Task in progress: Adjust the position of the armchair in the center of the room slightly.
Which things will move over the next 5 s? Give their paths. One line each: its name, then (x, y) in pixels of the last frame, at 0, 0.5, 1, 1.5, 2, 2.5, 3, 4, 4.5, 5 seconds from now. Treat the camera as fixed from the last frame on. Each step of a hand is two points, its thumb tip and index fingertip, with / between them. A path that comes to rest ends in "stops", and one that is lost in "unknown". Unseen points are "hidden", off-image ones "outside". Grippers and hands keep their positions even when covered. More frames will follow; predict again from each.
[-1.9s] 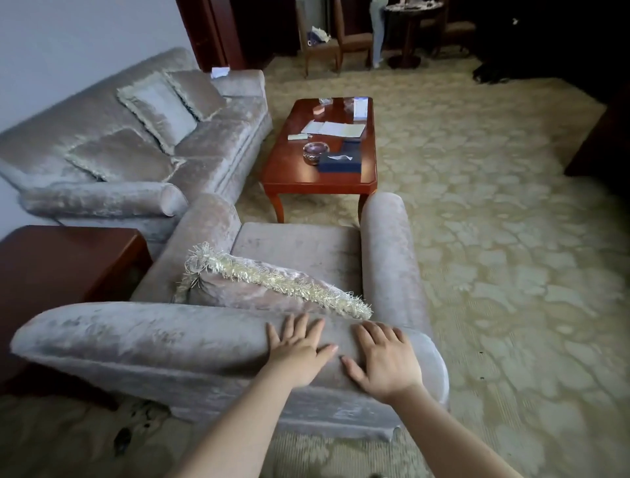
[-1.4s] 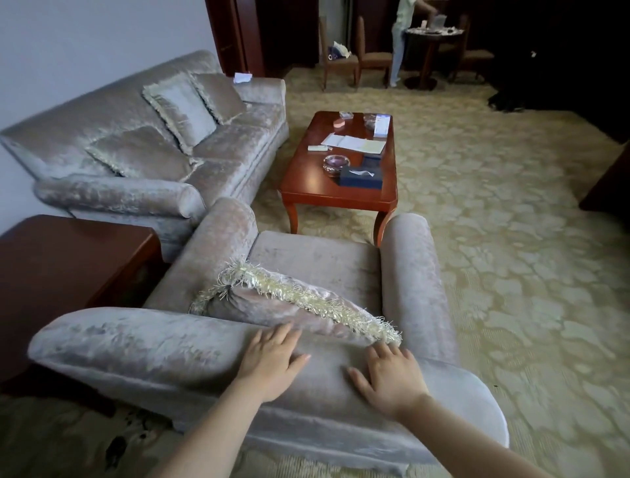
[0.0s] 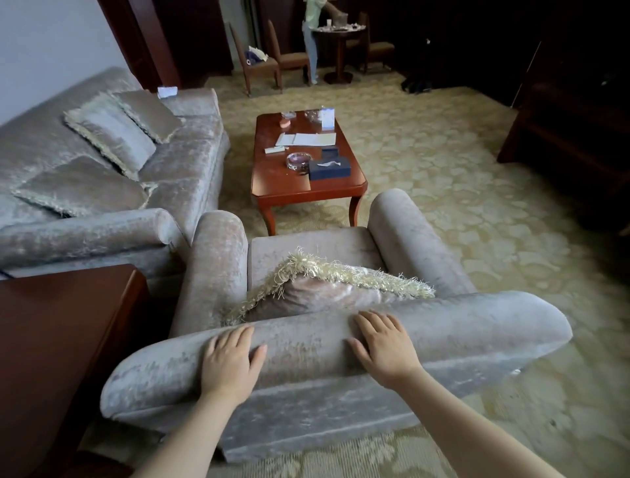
grey velvet armchair: (315, 320) (361, 318) (393, 294) (394, 299) (410, 296) (468, 291) (431, 259) (426, 257) (434, 261) (449, 265)
left hand: (262, 344)/(250, 335) (451, 325)/(422, 301) (506, 320)/(476, 305) (504, 310)/(487, 312) (492, 300)/(472, 298) (470, 303)/(453, 340) (462, 308)/(450, 341) (552, 337)/(545, 348) (552, 330)/(548, 334) (548, 343)/(554, 371)
right hand: (350, 337)/(356, 317) (489, 314)/(487, 302) (508, 305)/(505, 300) (517, 308)/(512, 305) (517, 313)/(520, 315) (532, 292)/(499, 282) (462, 279)/(433, 279) (553, 354)/(529, 363) (547, 348)/(527, 352) (526, 355)/(504, 362)

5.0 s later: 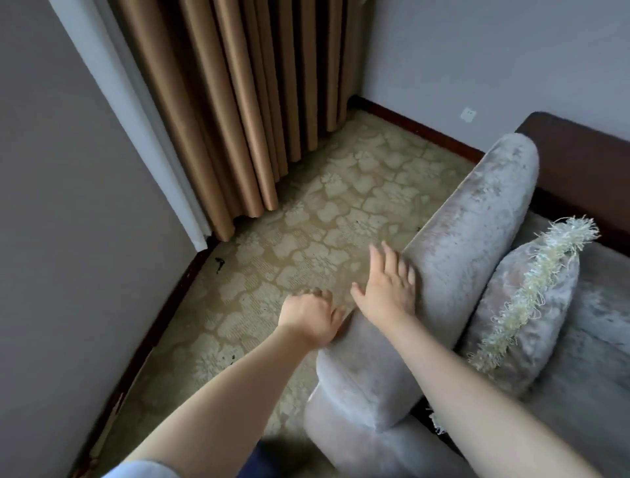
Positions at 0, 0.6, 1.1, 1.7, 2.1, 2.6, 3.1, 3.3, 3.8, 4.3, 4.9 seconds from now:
grey velvet armchair: (472, 325) (475, 337) (463, 293) (474, 249) (481, 235) (511, 230) (495, 219) (501, 222) (498, 222) (484, 237) (481, 266)
left hand: (342, 302)/(324, 298) (359, 264)/(382, 237) (416, 237)/(446, 222) (457, 243)/(493, 249) (486, 195)/(515, 201) (493, 187)/(507, 197) (491, 179)/(500, 190) (490, 183)/(502, 193) (493, 180)/(505, 191) (498, 206)/(514, 205) (489, 243)/(498, 223)
right hand: (353, 282)/(373, 243) (391, 260)/(448, 262) (403, 254)/(449, 264) (443, 240)/(464, 272) (468, 207)/(470, 238) (467, 214)/(479, 236) (482, 196)/(481, 223) (487, 191)/(483, 211) (492, 189)/(487, 214) (456, 235)/(466, 263) (427, 323)/(452, 348)

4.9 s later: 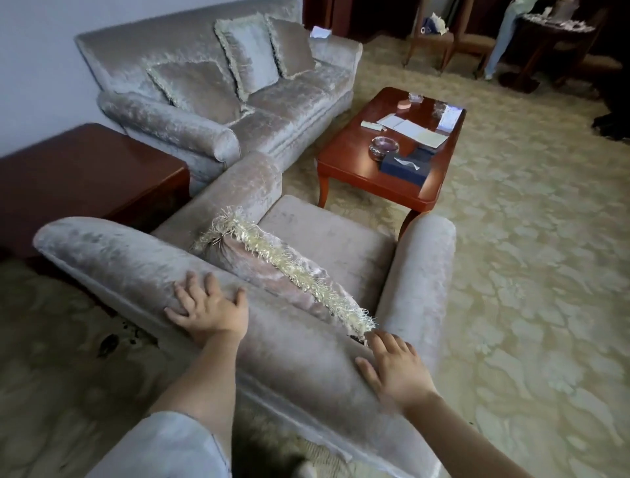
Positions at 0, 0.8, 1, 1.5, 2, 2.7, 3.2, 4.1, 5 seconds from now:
grey velvet armchair: (276, 301) (332, 298) (355, 304) (352, 285) (360, 290) (350, 280) (355, 277) (370, 269) (321, 299)
left hand: (240, 290)/(210, 276) (262, 309)/(211, 330) (314, 339)/(266, 393) (330, 348)/(293, 387) (376, 357)/(352, 385) (402, 265)/(391, 281) (399, 272)/(399, 283) (410, 355)/(387, 389) outside/(145, 463)
right hand: (357, 357)/(362, 332) (398, 314)/(388, 298) (450, 307)/(435, 294) (437, 280)/(418, 272) (423, 282)/(408, 277) (410, 241)/(401, 240) (409, 240)/(409, 243) (408, 286)/(383, 279) (193, 355)/(211, 292)

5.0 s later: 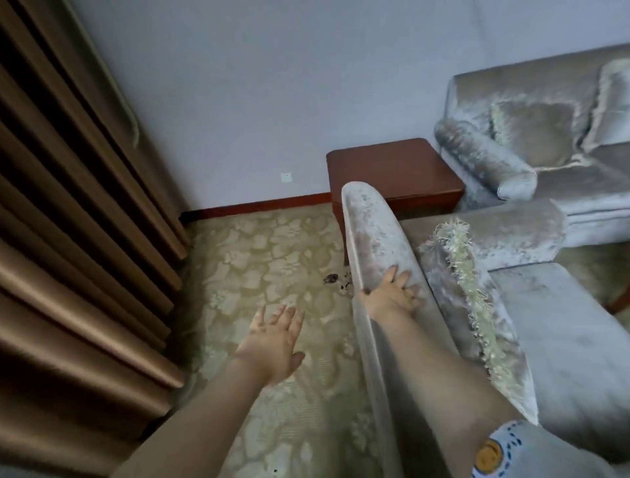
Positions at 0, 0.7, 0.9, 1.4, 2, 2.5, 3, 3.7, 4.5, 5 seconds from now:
grey velvet armchair: (482, 345) (431, 307) (425, 299) (434, 255) (412, 254) (406, 251) (412, 248) (413, 252) (420, 276) (432, 281)
left hand: (305, 346)/(301, 303) (313, 236)/(327, 218) (315, 223)/(328, 205) (351, 202)/(375, 185) (366, 195)/(387, 197) (370, 184)/(375, 189) (358, 180)/(363, 184) (365, 181)/(368, 183) (380, 239)/(400, 233) (411, 272)/(416, 275)
right hand: (358, 289)/(397, 265) (358, 245)/(393, 240) (364, 233)/(394, 239) (381, 192)/(389, 206) (385, 195)/(389, 207) (352, 187)/(375, 194) (343, 202)/(374, 197) (348, 195)/(377, 193) (386, 273)/(421, 282) (409, 287)/(418, 316)

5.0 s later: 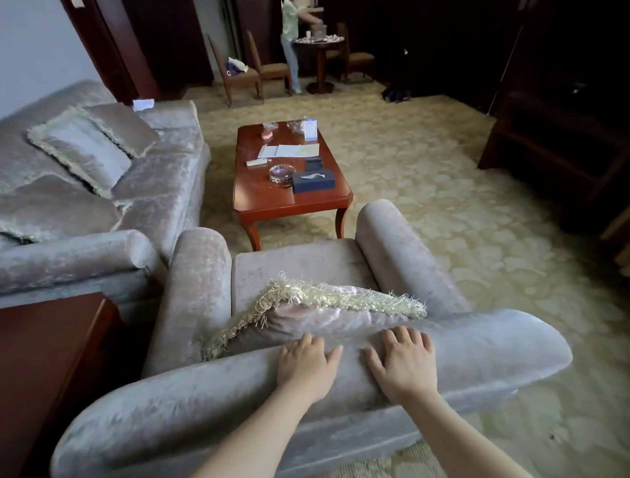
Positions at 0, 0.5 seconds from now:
grey velvet armchair: (300, 340) (353, 339)
right hand: (368, 347)/(385, 348) (459, 332)/(460, 324)

